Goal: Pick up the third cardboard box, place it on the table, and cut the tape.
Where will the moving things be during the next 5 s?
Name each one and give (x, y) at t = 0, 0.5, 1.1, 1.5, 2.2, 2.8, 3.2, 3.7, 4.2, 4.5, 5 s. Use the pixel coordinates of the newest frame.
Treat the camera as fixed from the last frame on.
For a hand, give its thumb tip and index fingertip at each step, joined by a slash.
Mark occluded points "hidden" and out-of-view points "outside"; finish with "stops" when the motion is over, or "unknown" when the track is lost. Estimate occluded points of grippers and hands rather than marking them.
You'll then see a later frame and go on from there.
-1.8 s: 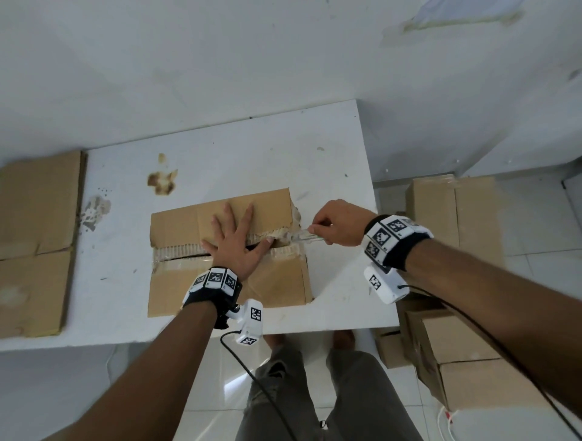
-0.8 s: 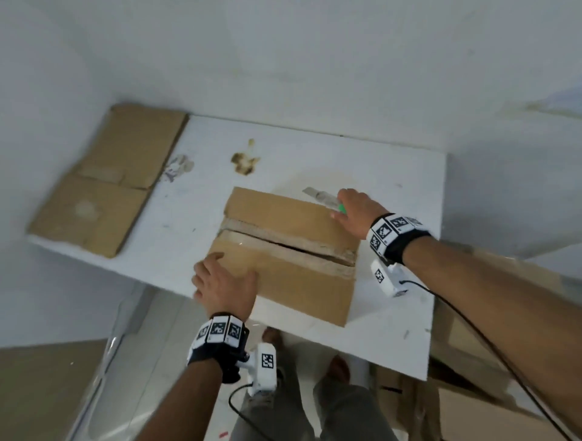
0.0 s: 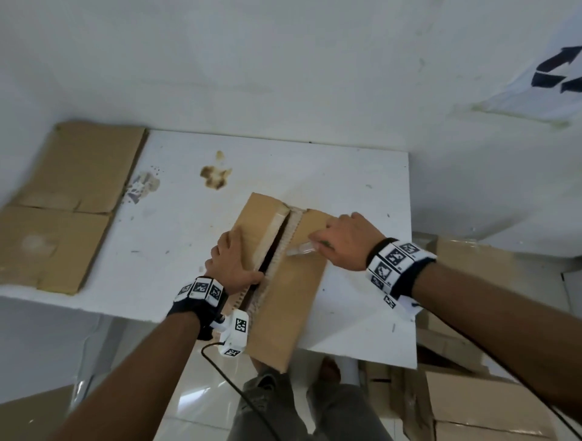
cardboard box marked Pico: (273, 273) (248, 279) (217, 259) (223, 252) (225, 242) (234, 243) (228, 242) (220, 251) (219, 247) (222, 241) (231, 226)
utility knife with green slider: (309, 247) (337, 195) (316, 284) (330, 285) (325, 284) (311, 273) (307, 268) (303, 263) (305, 255) (312, 251) (322, 250)
left hand: (265, 278)/(236, 227) (234, 272)/(240, 227) (263, 315)/(243, 284) (284, 282)/(259, 273) (272, 320)/(263, 254) (275, 311)/(273, 250) (276, 309)/(269, 247) (275, 308)/(258, 250) (273, 297)/(260, 248) (272, 296)/(262, 245) (269, 287)/(258, 230)
right hand: (314, 242)/(315, 243) (341, 196)/(351, 208) (319, 272)/(309, 286) (333, 286)/(329, 286) (326, 289)/(324, 278) (315, 279)/(316, 267) (310, 276)/(314, 262) (310, 271)/(313, 260) (307, 264)/(313, 251) (319, 256)/(322, 249) (329, 258)/(328, 260)

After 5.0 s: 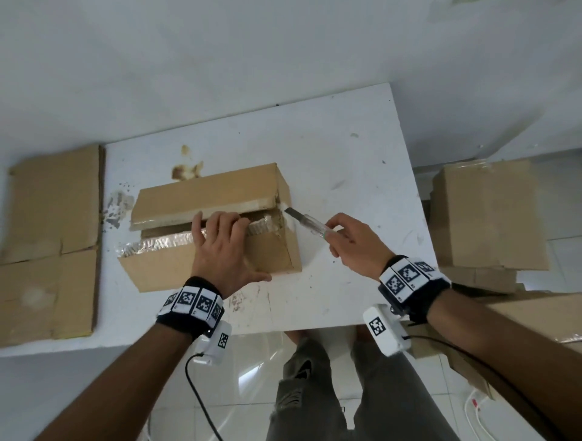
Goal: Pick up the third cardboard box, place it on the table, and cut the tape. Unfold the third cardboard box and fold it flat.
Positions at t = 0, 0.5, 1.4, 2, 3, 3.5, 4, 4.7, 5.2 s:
cardboard box marked Pico: (211, 229) (216, 252) (210, 188) (155, 184) (205, 216) (222, 220) (219, 217) (232, 220) (226, 223)
utility knife with green slider: (316, 225) (347, 233) hidden hidden hidden hidden hidden (346, 248) (346, 248)
left hand: (271, 280)/(242, 224) (250, 323)/(234, 284) (174, 216)/(158, 184) (160, 232)/(132, 194) (205, 218)/(177, 191) (201, 220)/(203, 219) (207, 241)/(164, 214) (215, 182)/(177, 153) (202, 266)/(169, 278)
right hand: (326, 232)/(326, 234) (349, 247)/(344, 229) (227, 192)/(257, 188) (153, 221)/(138, 185) (227, 209)/(239, 224) (229, 194)/(241, 203) (226, 222)/(230, 193) (225, 165)/(234, 133) (245, 193)/(276, 167)

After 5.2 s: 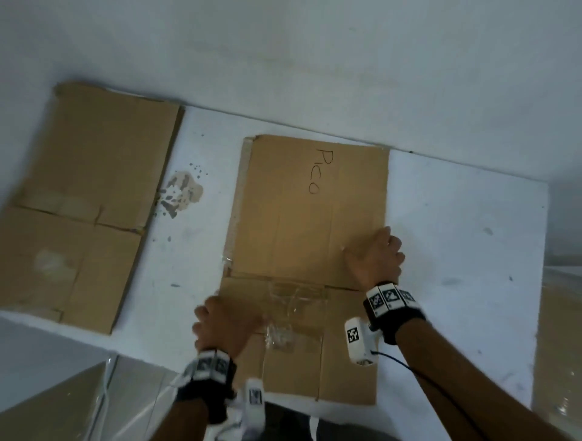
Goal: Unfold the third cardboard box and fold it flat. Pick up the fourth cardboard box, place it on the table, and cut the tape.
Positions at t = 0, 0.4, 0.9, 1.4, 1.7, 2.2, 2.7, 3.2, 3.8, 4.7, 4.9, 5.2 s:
cardboard box marked Pico: (305, 268) (279, 261) (96, 221) (95, 214) (90, 205) stops
utility knife with green slider: (437, 361) (437, 361) (437, 361) (437, 361) (437, 361) (437, 361) (437, 361) (437, 361) (443, 356) (452, 347) (483, 354) (401, 402)
cardboard box with torn taped seam: hidden hidden hidden hidden hidden outside outside outside outside (323, 303) (337, 338) (366, 397)
left hand: (269, 316)/(218, 305) (213, 309)/(187, 297) (21, 270)/outside (94, 285)/(55, 242) (135, 310)/(132, 303) outside outside/(504, 427) outside (312, 410)/(295, 391) (280, 329)/(231, 262) (295, 367)/(239, 298) (316, 418)/(264, 334)
right hand: (344, 248)/(388, 231) (321, 228)/(343, 222) (137, 197)/(164, 181) (113, 226)/(114, 194) (186, 284)/(202, 279) outside outside outside outside/(518, 409) (447, 367)/(451, 365) (489, 374)/(471, 363) (422, 423)/(439, 439)

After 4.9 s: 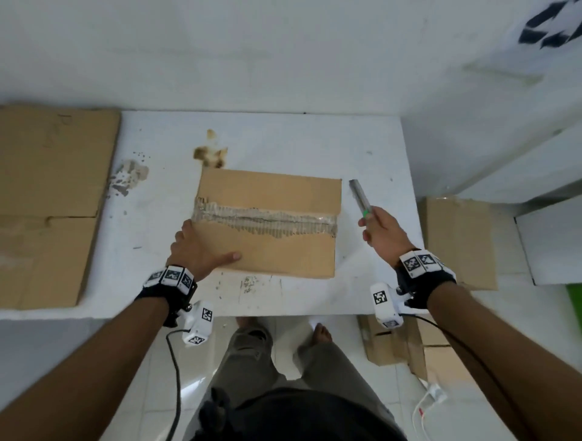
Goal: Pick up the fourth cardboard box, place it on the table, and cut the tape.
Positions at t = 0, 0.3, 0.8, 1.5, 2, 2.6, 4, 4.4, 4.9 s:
utility knife with green slider: (364, 206) (307, 228) (262, 239) (252, 236) (270, 244) (310, 249) (388, 254) (395, 264) (385, 252)
cardboard box with torn taped seam: (267, 223) (294, 252) (303, 252) (303, 247) (305, 248) (303, 252) (313, 255) stops
left hand: (243, 255)/(192, 227) (264, 278)/(216, 247) (266, 268)/(234, 223) (259, 257)/(231, 222) (258, 256)/(230, 223) (280, 265)/(269, 242) (349, 290)/(308, 251) (347, 293)/(310, 254) (363, 296)/(335, 260)
right hand: (367, 213)/(359, 215) (318, 229)/(334, 241) (269, 236)/(280, 235) (259, 234)/(270, 236) (280, 240)/(290, 244) (325, 242)/(326, 246) (406, 253)/(400, 254) (408, 266)/(406, 275) (399, 248)/(390, 238)

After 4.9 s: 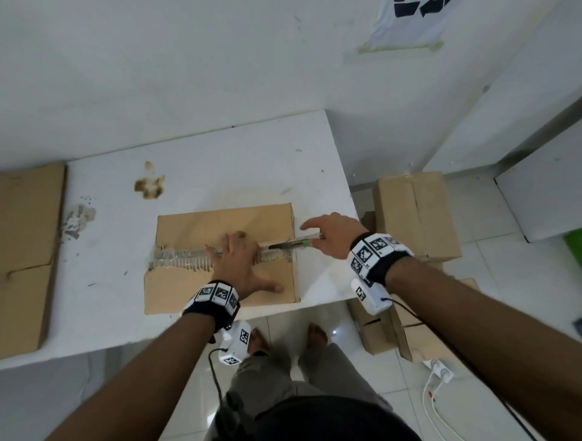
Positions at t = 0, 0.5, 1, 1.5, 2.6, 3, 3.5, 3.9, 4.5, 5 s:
utility knife with green slider: (300, 243) (307, 247) (307, 250) (285, 247) (293, 235) (289, 245) (285, 236) (301, 251) (302, 256) (306, 253)
cardboard box with torn taped seam: (223, 258) (223, 257) (208, 245) (216, 255) (212, 256) (210, 259) (208, 249) (214, 255) stops
left hand: (283, 289)/(259, 260) (282, 286)/(256, 251) (255, 265)/(234, 232) (268, 292)/(246, 243) (267, 291)/(245, 245) (267, 301)/(244, 261) (259, 281)/(240, 251) (249, 249)/(242, 220) (246, 256)/(242, 224) (249, 251)/(239, 225)
right hand: (308, 237)/(303, 228) (314, 248)/(313, 246) (307, 254)/(310, 250) (290, 252)/(291, 241) (302, 232)/(305, 234) (290, 236)/(299, 239) (290, 228)/(298, 234) (305, 250)/(306, 257) (306, 257)/(306, 265) (307, 251)/(309, 259)

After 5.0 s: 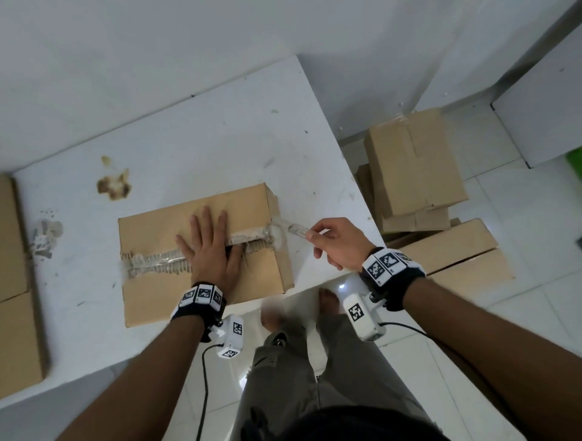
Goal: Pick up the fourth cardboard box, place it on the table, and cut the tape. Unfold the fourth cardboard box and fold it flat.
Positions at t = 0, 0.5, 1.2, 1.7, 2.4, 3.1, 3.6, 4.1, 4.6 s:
utility knife with green slider: (305, 233) (299, 280) (190, 184) (273, 230) (231, 186) (300, 209) (292, 245) stops
cardboard box with torn taped seam: (202, 254) (201, 249) (195, 254) (222, 264) (193, 271) (194, 262) (147, 231) (173, 229) (134, 205)
left hand: (240, 241)/(223, 213) (235, 238)/(220, 206) (180, 296)/(151, 326) (219, 266)/(159, 227) (125, 260)/(132, 236) (241, 280)/(211, 262) (178, 298)/(184, 269) (191, 288)/(175, 268) (142, 212)/(143, 207)
right hand: (305, 232)/(309, 240) (305, 278)/(317, 282) (207, 184)/(215, 187) (264, 234)/(268, 230) (232, 186)/(242, 181) (297, 222)/(302, 204) (240, 234)/(238, 221) (257, 233)/(275, 200) (168, 217)/(213, 199)

